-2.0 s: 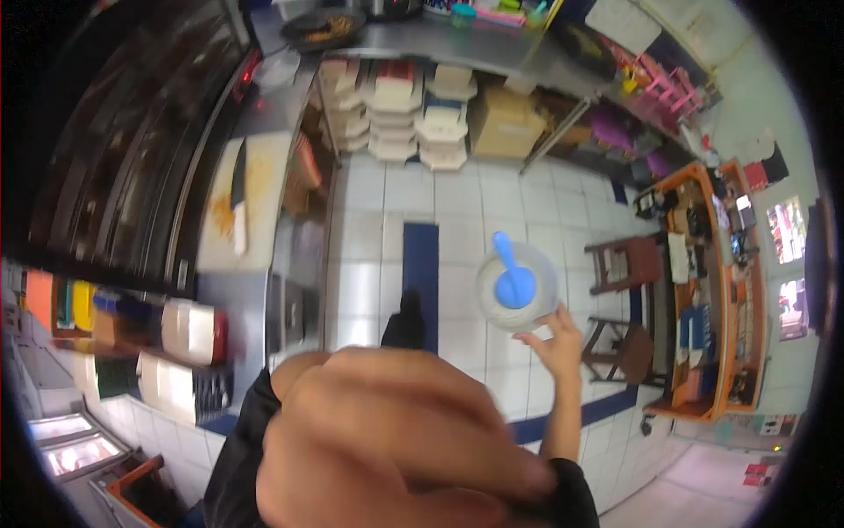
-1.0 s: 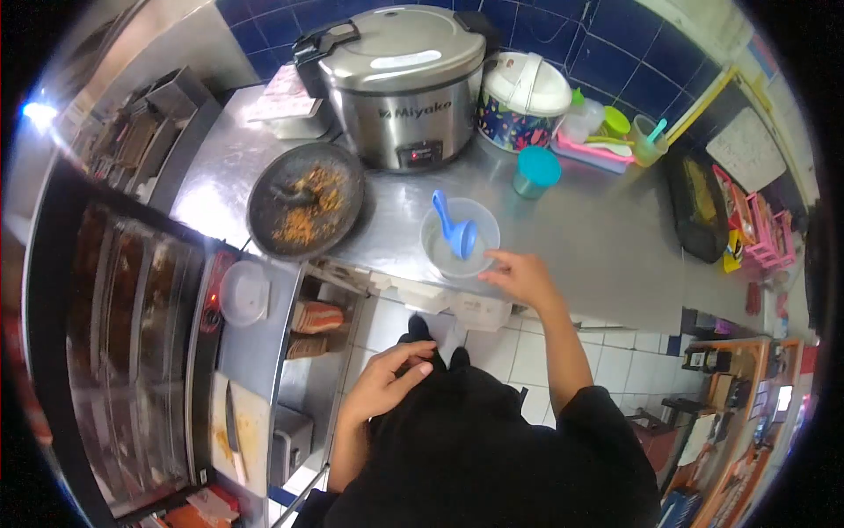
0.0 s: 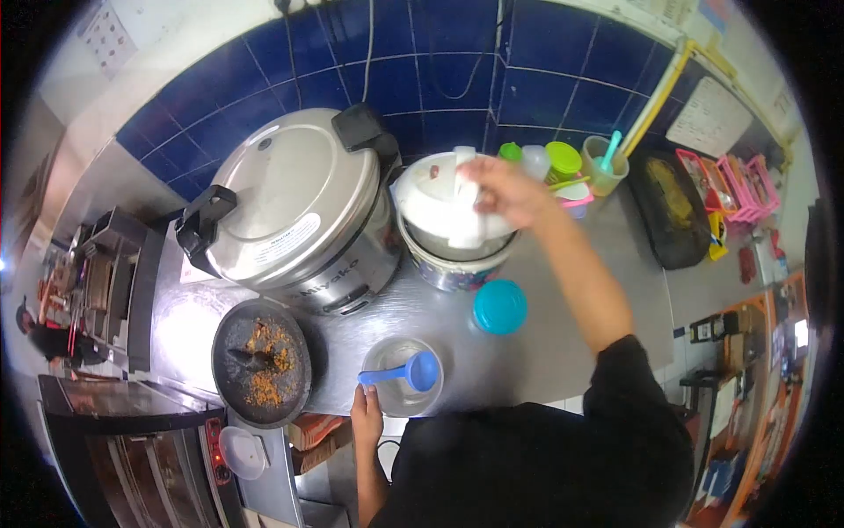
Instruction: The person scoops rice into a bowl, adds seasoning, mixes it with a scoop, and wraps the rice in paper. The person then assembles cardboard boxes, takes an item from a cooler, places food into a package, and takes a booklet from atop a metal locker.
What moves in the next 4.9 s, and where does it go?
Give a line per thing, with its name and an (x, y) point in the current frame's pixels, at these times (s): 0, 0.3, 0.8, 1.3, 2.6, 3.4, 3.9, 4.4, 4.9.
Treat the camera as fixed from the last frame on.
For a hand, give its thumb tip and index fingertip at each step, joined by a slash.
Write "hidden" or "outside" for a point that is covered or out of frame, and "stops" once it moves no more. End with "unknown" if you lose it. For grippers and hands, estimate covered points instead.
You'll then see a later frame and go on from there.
white hinged rice cooker lid: (452, 197) (476, 115) (476, 106) stops
white rice paddle: (570, 193) (570, 193) (570, 193) hidden (429, 204) (458, 198) (447, 200) (418, 192) (447, 235)
left hand: (370, 387)/(370, 384) (370, 386)/(373, 389) (361, 391)/(358, 387) (339, 361)/(318, 348) (463, 213)/(453, 214) (480, 198)/(482, 191) (486, 207)/(483, 205) (456, 192)/(456, 191) (468, 228)/(464, 225)
right hand: (467, 172)/(460, 168) (510, 32)/(492, 49) (570, 178)/(576, 174) (574, 189)/(570, 179) (490, 283)/(534, 236) stops

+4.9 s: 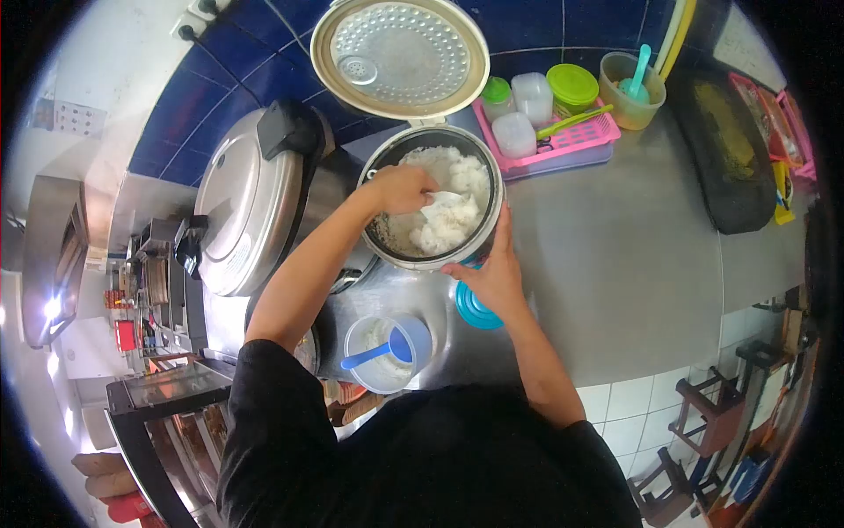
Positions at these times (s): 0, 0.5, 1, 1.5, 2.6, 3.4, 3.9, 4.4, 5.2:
clear plastic bowl: (386, 352) (386, 352) (383, 354) (442, 329) (467, 325) stops
blue plastic scoop: (388, 348) (388, 348) (388, 348) (449, 324) (540, 358) (469, 314) (477, 315) (481, 337) (478, 337)
white rice paddle: (433, 199) (433, 208) (436, 206) (425, 172) (457, 305) (405, 193) (426, 199) (406, 190) (461, 206)
left hand: (427, 202)/(428, 197) (426, 216)/(429, 215) (419, 210)/(422, 211) (398, 192)/(406, 185) (421, 331)/(431, 301) (398, 210)/(403, 207) (406, 202)/(416, 197) (380, 197)/(385, 188) (429, 218)/(437, 211)

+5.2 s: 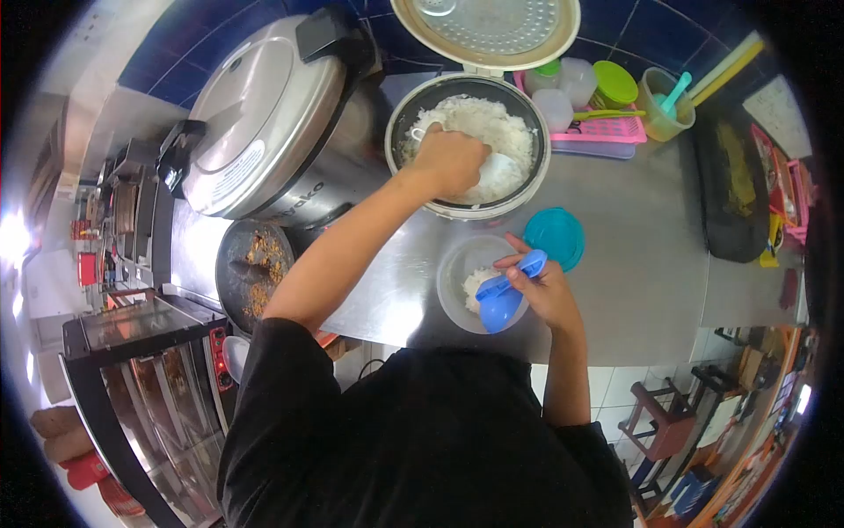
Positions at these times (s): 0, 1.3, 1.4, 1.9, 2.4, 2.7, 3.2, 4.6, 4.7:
clear plastic bowl: (483, 284) (483, 284) (483, 284) (477, 284) (470, 284) (467, 285) (456, 295) (460, 321) (458, 323)
blue plastic scoop: (504, 296) (545, 290) (512, 293) (468, 270) (468, 264) (453, 268) (446, 279) (461, 314) (454, 297)
white rice paddle: (483, 164) (435, 204) (432, 143) (441, 129) stops
left hand: (469, 164)/(476, 159) (404, 242)/(415, 208) (405, 188)/(410, 156) (448, 307)/(443, 297) (441, 286)/(445, 260) (431, 296)/(433, 271) (420, 297)/(422, 278) (436, 317)/(455, 293) (432, 313)/(447, 289)
right hand: (506, 271)/(500, 268) (597, 285)/(585, 272) (526, 294)/(529, 273) (509, 299)/(519, 276) (495, 304)/(513, 273) (499, 303)/(515, 272) (488, 304)/(492, 274) (502, 314)/(493, 286) (500, 315)/(490, 287)

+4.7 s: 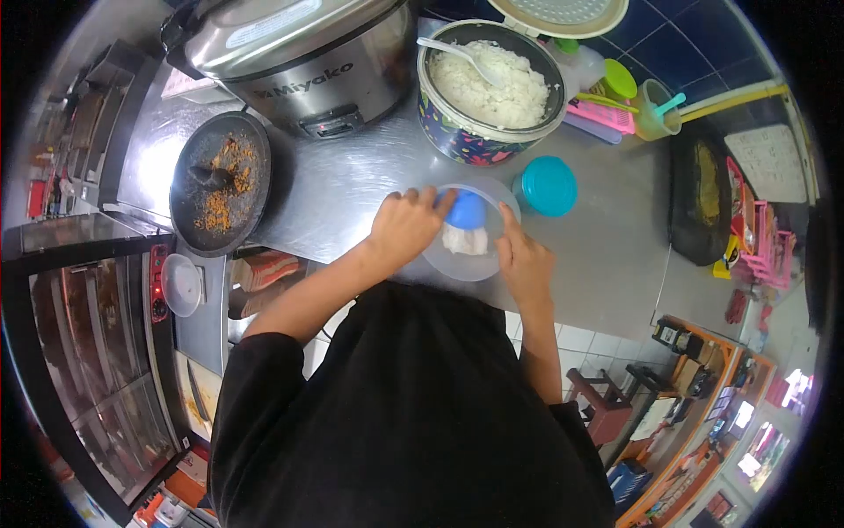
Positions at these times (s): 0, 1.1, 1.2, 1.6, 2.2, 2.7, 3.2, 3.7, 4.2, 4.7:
clear plastic bowl: (468, 231) (483, 281) (485, 279) (488, 289) (479, 282) (483, 278) (487, 269) (488, 239) (495, 233) (498, 229)
blue plastic scoop: (460, 210) (473, 271) (487, 284) (473, 281) (471, 284) (490, 292) (464, 278) (476, 249) stops
white rice paddle: (470, 58) (470, 58) (470, 58) (470, 58) (470, 58) (470, 58) (470, 58) (470, 58) (481, 69) (499, 81)
left hand: (433, 224)/(454, 200) (460, 302)/(465, 292) (456, 297)/(468, 271) (455, 287)/(480, 267) (460, 288)/(455, 289) (478, 301)/(475, 293) (437, 281)/(449, 278) (474, 246)/(473, 231) (466, 62)/(465, 53) (489, 76)/(501, 71)
right hand: (504, 235)/(504, 202) (516, 277)/(519, 248) (519, 273)/(521, 247) (522, 272)/(517, 250) (508, 266)/(506, 242) (511, 258)/(511, 241) (528, 258)/(527, 237) (530, 238)/(532, 219) (529, 230)/(527, 213) (526, 228)/(525, 212)

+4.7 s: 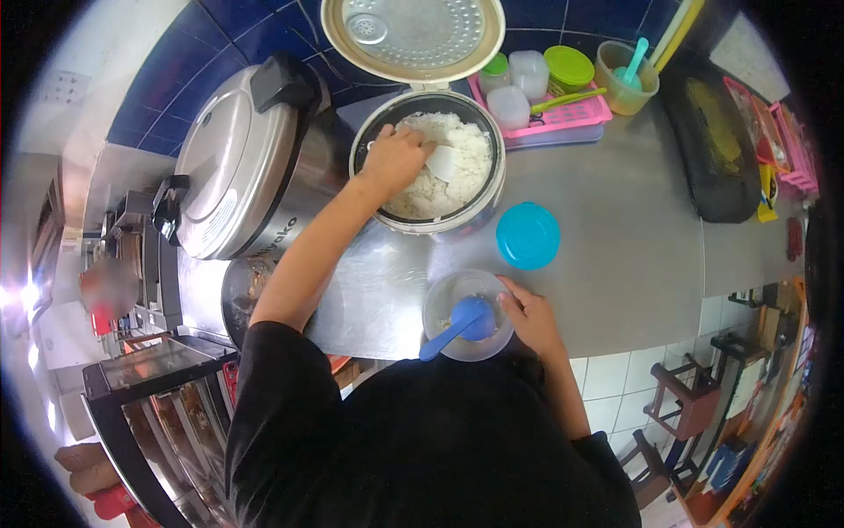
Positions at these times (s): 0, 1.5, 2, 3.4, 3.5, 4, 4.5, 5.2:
blue plastic scoop: (464, 323) (525, 332) (466, 340) hidden hidden hidden hidden hidden
white rice paddle: (430, 158) (443, 325) (392, 186) hidden hidden hidden hidden hidden
left hand: (416, 160)/(427, 148) (426, 338)/(429, 323) (360, 199)/(354, 156) (772, 378)/(768, 378) (787, 373)/(785, 371) unknown
right hand: (503, 298)/(502, 279) (529, 351)/(532, 341) (488, 351)/(473, 325) (744, 486)/(735, 490) unknown

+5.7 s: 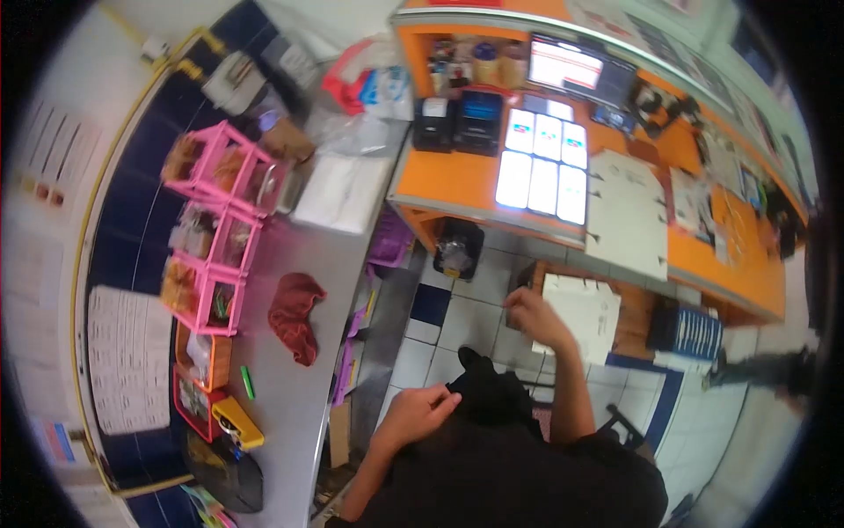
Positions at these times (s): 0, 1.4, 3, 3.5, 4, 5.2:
left hand: (453, 396)/(438, 404) outside outside outside outside outside
right hand: (512, 306)/(508, 306) outside outside outside outside outside

